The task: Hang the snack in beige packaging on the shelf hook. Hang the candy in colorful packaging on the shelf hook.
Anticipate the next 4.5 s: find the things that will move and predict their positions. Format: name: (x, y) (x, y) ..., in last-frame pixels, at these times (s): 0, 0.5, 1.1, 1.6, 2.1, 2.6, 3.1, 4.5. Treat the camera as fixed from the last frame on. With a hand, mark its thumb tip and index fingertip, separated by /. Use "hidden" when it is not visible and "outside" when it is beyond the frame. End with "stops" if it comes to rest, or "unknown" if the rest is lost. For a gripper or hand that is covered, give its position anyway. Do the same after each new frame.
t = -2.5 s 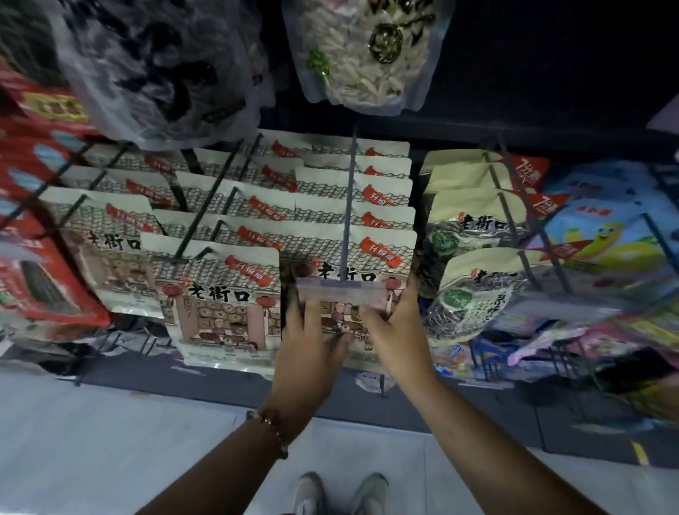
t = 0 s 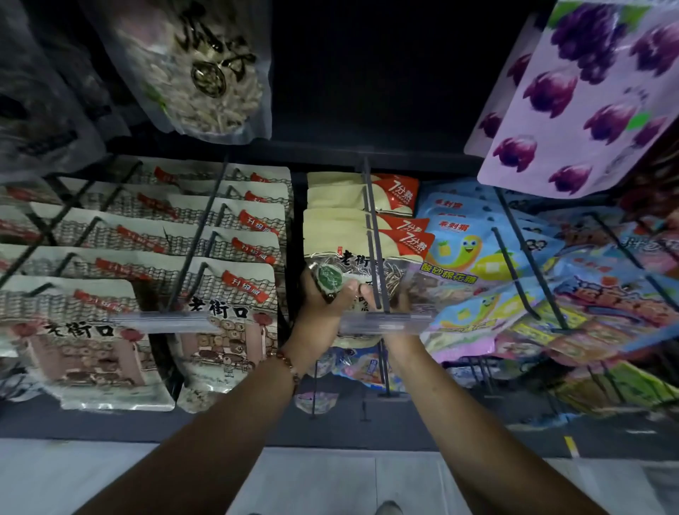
blue and pink marshmallow bag: (483, 316) (483, 316) (483, 316) (459, 313) (455, 281) (448, 280) (454, 291) (506, 297)
left hand: (358, 291)/(317, 265) (340, 355)/(331, 291) (372, 435)/(372, 365) (491, 404)/(486, 347) (470, 315)/(468, 261) (464, 276)/(434, 251) (449, 312)/(429, 298) (605, 419)/(621, 373)
right hand: (370, 299)/(390, 287) (352, 336)/(360, 313) (431, 406)/(456, 347) (536, 377)/(548, 316) (506, 305)/(518, 280) (504, 255)/(501, 262) (484, 307)/(491, 311) (648, 379)/(656, 330)

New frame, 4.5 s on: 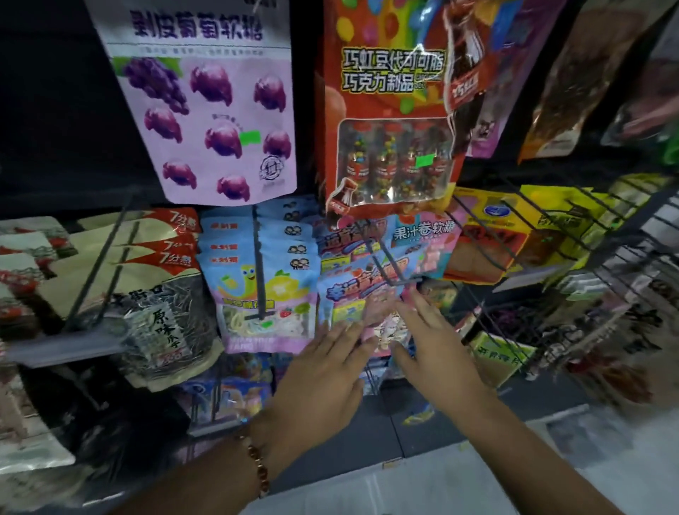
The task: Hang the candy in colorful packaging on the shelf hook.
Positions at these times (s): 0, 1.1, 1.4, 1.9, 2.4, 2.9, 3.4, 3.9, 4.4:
colorful assorted candy bag: (366, 297) (355, 268) (356, 265) (356, 265) (355, 263) (366, 268) (360, 258) stops
left hand: (358, 385)/(367, 340) (315, 316)/(317, 277) (290, 337)/(252, 301) (275, 322)/(239, 279) (352, 321)/(336, 272) (364, 299)/(345, 250) (348, 314)/(344, 275) (270, 339)/(254, 292) (254, 368)/(248, 321)
right hand: (392, 340)/(392, 297) (367, 263)/(389, 255) (332, 316)/(340, 309) (310, 294)/(321, 303) (377, 260)/(395, 247) (384, 263)/(387, 263) (390, 260)/(398, 266) (300, 302)/(312, 273) (308, 337)/(326, 293)

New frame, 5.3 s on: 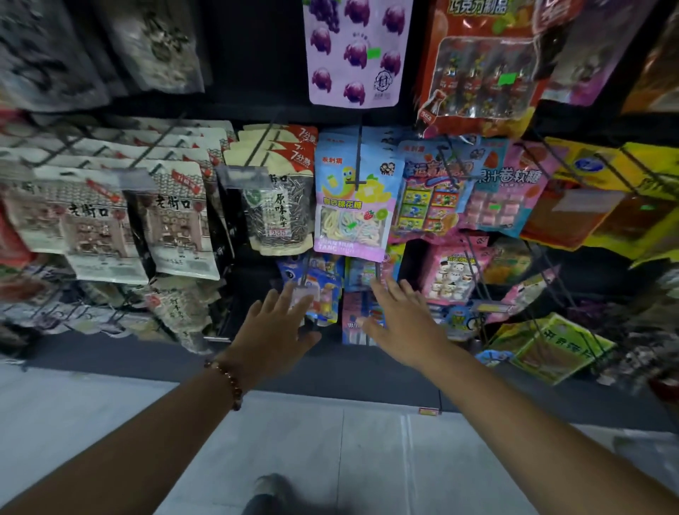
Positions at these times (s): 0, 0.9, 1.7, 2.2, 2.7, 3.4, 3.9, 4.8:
blue candy machine toy pack: (313, 289) (313, 289) (311, 289) (308, 275) (315, 268) (317, 269) (314, 274) (314, 274)
left hand: (318, 330)/(311, 288) (224, 325)/(232, 287) (288, 309)/(290, 286) (301, 292)/(287, 271) (303, 287)/(292, 270) (305, 285)/(295, 276) (291, 335)/(288, 311) (261, 385)/(264, 352)
right hand: (360, 314)/(372, 272) (245, 324)/(271, 291) (307, 314)/(320, 293) (313, 287)/(323, 271) (324, 280)/(337, 271) (326, 285)/(335, 280) (318, 320)/(327, 300) (275, 369)/(277, 345)

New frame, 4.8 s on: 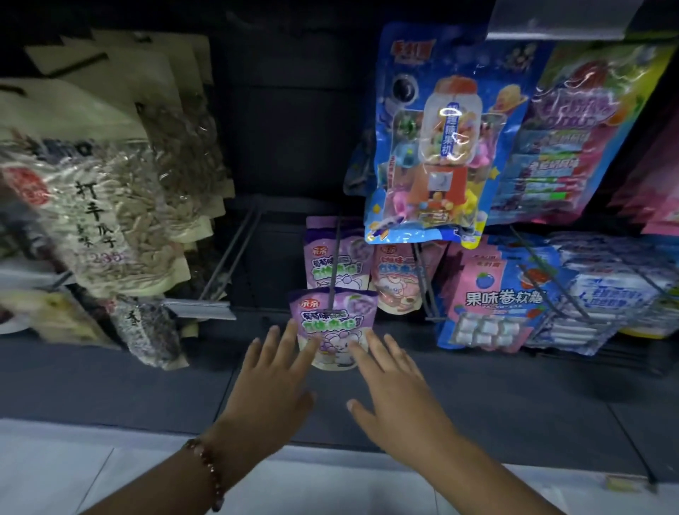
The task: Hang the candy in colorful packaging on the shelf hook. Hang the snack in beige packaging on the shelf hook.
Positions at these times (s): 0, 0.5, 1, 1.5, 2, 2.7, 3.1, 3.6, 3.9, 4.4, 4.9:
purple grape candy pouch: (333, 327) (335, 309) (338, 277) (340, 281) (333, 282) stops
beige bag of pale seeds: (95, 191) (95, 191) (95, 191) (95, 191) (95, 191) (95, 191) (95, 191) (95, 191) (95, 191) (95, 191) (45, 210)
left hand: (302, 433)/(307, 353) (317, 361)/(323, 309) (334, 313)/(327, 271) (325, 292)/(326, 286) (311, 364)/(299, 323) unknown
right hand: (346, 389)/(348, 328) (334, 354)/(344, 303) (340, 305)/(346, 268) (346, 279)/(350, 284) (348, 352)/(373, 315) unknown

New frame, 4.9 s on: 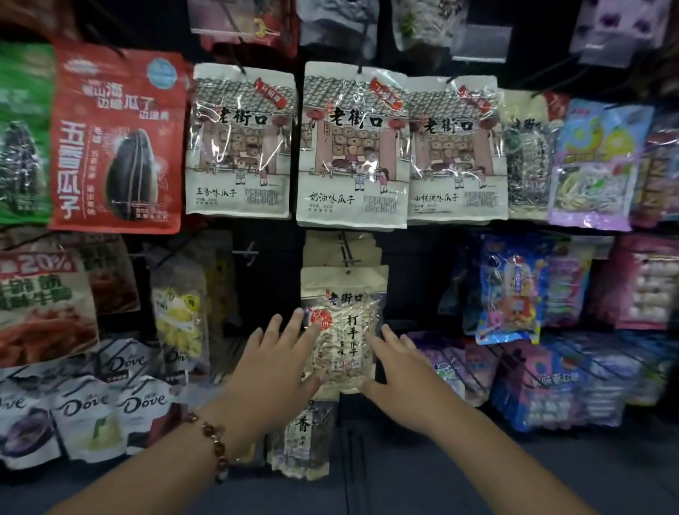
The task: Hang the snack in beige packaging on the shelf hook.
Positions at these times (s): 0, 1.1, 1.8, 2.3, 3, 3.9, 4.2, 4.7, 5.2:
beige bag of pale seeds: (343, 329) (341, 306) stops
beige bag of dark seeds with red seal: (302, 435) (302, 435) (302, 435) (302, 435) (302, 435) (301, 407) (302, 406) (300, 407) (296, 405)
left hand: (327, 367)/(319, 314) (332, 320)/(307, 282) (340, 334)/(308, 313) (324, 383)/(300, 344) (281, 483)/(277, 430) (290, 419)/(291, 384) (290, 399)/(271, 383) (288, 403)/(278, 400) (205, 473)/(203, 433)
right hand: (356, 373)/(364, 323) (345, 319)/(379, 296) (345, 318)/(357, 329) (340, 379)/(359, 352) (317, 492)/(327, 435) (300, 423)/(313, 382) (311, 398)/(340, 390) (307, 399)/(319, 404) (270, 466)/(284, 421)

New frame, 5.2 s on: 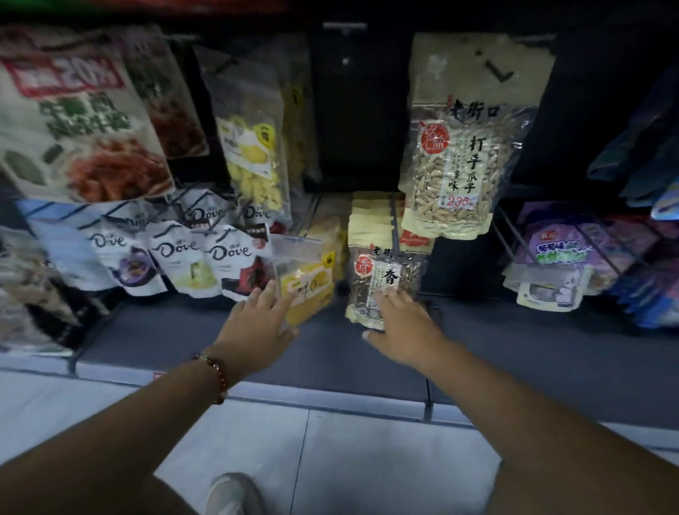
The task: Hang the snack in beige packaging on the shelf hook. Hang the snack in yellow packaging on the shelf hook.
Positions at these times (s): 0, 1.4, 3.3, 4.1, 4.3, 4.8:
clear bag of yellow dried mango: (306, 278) (305, 276) (307, 254) (298, 257) stops
left hand: (296, 326)/(289, 289) (286, 318)/(295, 270) (284, 261)/(276, 237) (232, 267)/(228, 223) (223, 241)/(218, 191) (224, 194)/(223, 142)
right hand: (362, 328)/(375, 287) (327, 316)/(326, 269) (318, 280)/(329, 252) (312, 257)/(312, 215) (266, 238)/(275, 186) (238, 197)/(249, 143)

